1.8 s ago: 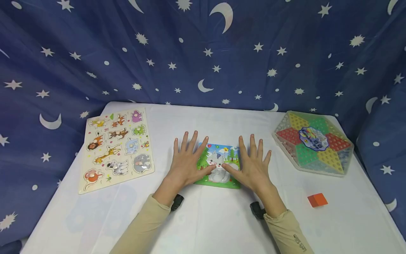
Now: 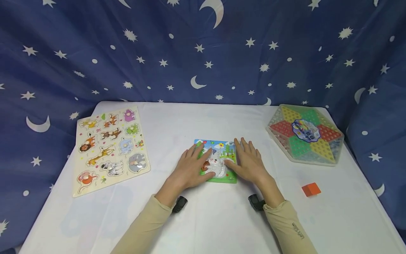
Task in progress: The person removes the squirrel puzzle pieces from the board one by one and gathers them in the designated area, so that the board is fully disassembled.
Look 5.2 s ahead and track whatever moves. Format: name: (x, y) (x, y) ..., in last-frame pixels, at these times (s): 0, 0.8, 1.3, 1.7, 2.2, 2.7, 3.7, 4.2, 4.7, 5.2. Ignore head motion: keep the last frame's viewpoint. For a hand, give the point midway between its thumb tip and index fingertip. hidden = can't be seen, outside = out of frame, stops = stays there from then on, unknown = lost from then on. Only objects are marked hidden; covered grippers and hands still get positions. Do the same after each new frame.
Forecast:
jigsaw corner piece with trees and sky: (227, 148) (228, 149) (227, 149) (226, 148) (225, 147) (225, 143) (230, 118) (232, 110) stops
right hand: (230, 150) (229, 149) (227, 151) (228, 150) (229, 145) (229, 140) (234, 114) (237, 109) stops

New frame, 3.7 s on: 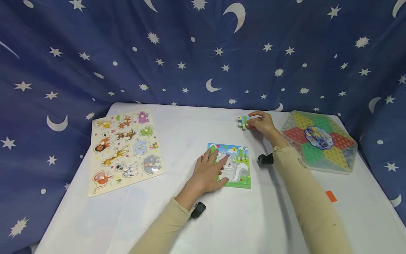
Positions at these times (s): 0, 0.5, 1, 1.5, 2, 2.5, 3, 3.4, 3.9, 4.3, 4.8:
jigsaw corner piece with trees and sky: (244, 122) (245, 115) stops
right hand: (247, 119) (249, 113) (248, 111) (248, 113) (249, 114) (249, 114) (249, 114) (250, 114) (249, 131) (246, 153) (244, 165)

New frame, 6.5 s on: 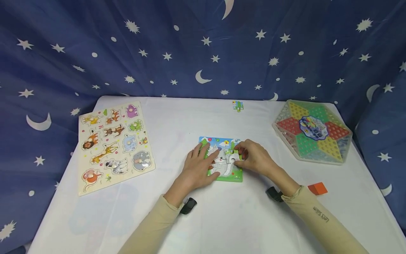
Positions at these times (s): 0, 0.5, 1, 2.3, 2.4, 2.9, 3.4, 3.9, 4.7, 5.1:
jigsaw edge piece with squirrel tail tip: (233, 157) (235, 152) (234, 147) (237, 127) (236, 126) (237, 122) (238, 119) stops
right hand: (234, 158) (236, 152) (237, 149) (240, 128) (240, 127) (241, 123) (242, 120) (242, 118) (243, 118) (243, 123)

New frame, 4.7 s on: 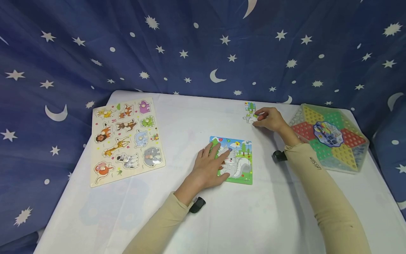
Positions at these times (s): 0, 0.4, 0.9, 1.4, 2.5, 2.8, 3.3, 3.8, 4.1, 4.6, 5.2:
jigsaw corner piece with grass and tail base: (244, 175) (244, 175) (244, 175) (244, 175) (247, 173) (247, 172) (247, 162) (254, 147) (259, 136) (254, 129) (253, 129)
right hand: (254, 119) (254, 125) (248, 150) (246, 167) (247, 176) (246, 175) (249, 164) (256, 151) (261, 140) (257, 132) (254, 132)

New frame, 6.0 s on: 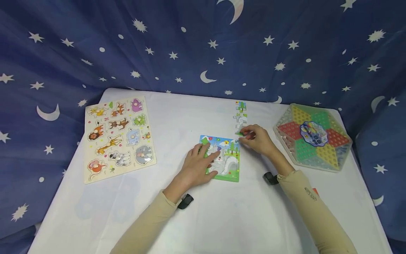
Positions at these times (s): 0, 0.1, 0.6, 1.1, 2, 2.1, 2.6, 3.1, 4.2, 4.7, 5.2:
jigsaw edge piece with sky and squirrel ears: (219, 145) (219, 145) (219, 145) (220, 145) (219, 144) (219, 144) (222, 131) (226, 118) (227, 105) stops
right hand: (240, 136) (237, 140) (228, 149) (227, 150) (226, 148) (227, 147) (230, 133) (233, 120) (233, 107) stops

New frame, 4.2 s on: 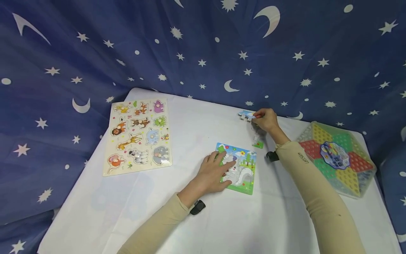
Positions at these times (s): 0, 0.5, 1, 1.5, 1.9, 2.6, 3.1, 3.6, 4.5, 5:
right hand: (252, 118) (252, 117) (252, 117) (250, 121) (242, 139) (238, 163) (236, 168) stops

